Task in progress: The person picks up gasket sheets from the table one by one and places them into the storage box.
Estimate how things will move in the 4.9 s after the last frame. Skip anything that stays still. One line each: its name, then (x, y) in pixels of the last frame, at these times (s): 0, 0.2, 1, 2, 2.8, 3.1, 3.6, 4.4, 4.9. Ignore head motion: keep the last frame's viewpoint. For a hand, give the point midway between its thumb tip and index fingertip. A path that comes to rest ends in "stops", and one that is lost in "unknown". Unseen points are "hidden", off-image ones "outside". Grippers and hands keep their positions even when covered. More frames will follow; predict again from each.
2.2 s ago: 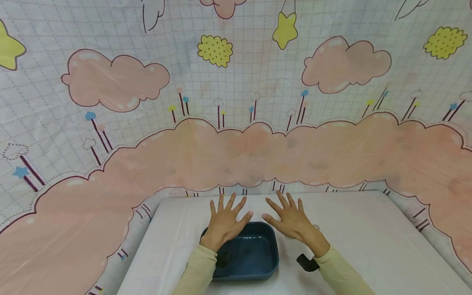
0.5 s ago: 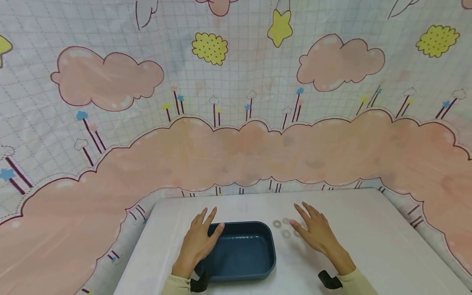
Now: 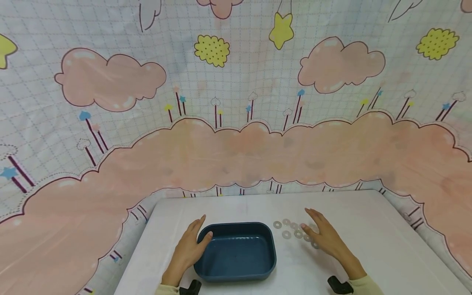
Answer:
round metal washer gasket: (313, 227) (313, 227) (313, 227) (312, 226) (313, 227) (313, 228) (309, 222) (290, 217) (277, 218)
left hand: (205, 224) (201, 226) (194, 239) (194, 243) stops
right hand: (299, 216) (303, 216) (311, 221) (309, 226) (312, 227) (313, 226) (308, 221) (288, 213) (274, 215)

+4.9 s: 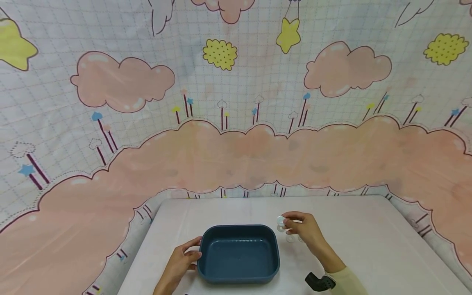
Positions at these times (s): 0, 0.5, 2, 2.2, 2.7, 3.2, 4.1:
round metal washer gasket: (281, 220) (267, 220) (230, 232) (227, 235) (224, 237) (216, 246) (216, 246)
right hand: (278, 218) (263, 218) (226, 230) (224, 232) (221, 235) (224, 231) (249, 220)

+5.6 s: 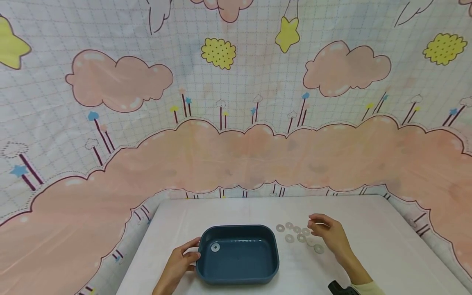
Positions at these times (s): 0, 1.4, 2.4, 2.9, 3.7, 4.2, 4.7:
round metal washer gasket: (319, 248) (319, 248) (318, 248) (319, 248) (319, 244) (313, 238) (304, 230)
right hand: (303, 219) (314, 241) (313, 248) (315, 247) (315, 241) (310, 234) (300, 226)

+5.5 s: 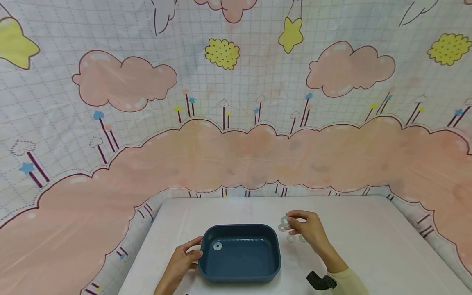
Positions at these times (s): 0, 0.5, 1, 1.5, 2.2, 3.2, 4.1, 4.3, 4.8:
round metal washer gasket: (285, 221) (270, 220) (257, 221) (242, 224) (234, 233) (232, 244) stops
right hand: (282, 217) (267, 216) (253, 218) (239, 221) (231, 229) (235, 228) (254, 223) (261, 223) (283, 224)

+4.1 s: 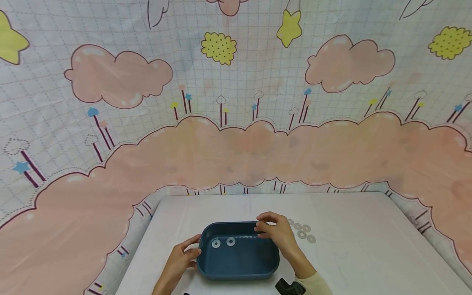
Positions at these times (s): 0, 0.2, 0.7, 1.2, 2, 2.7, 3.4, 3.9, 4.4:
right hand: (252, 220) (259, 221) (281, 221) (299, 222) (309, 223) (305, 225) stops

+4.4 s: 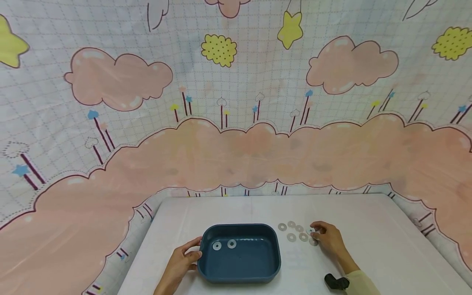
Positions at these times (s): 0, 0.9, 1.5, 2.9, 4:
round metal washer gasket: (310, 231) (312, 230) (309, 230) (287, 227) (265, 231)
right hand: (307, 231) (310, 228) (306, 227) (284, 224) (263, 228)

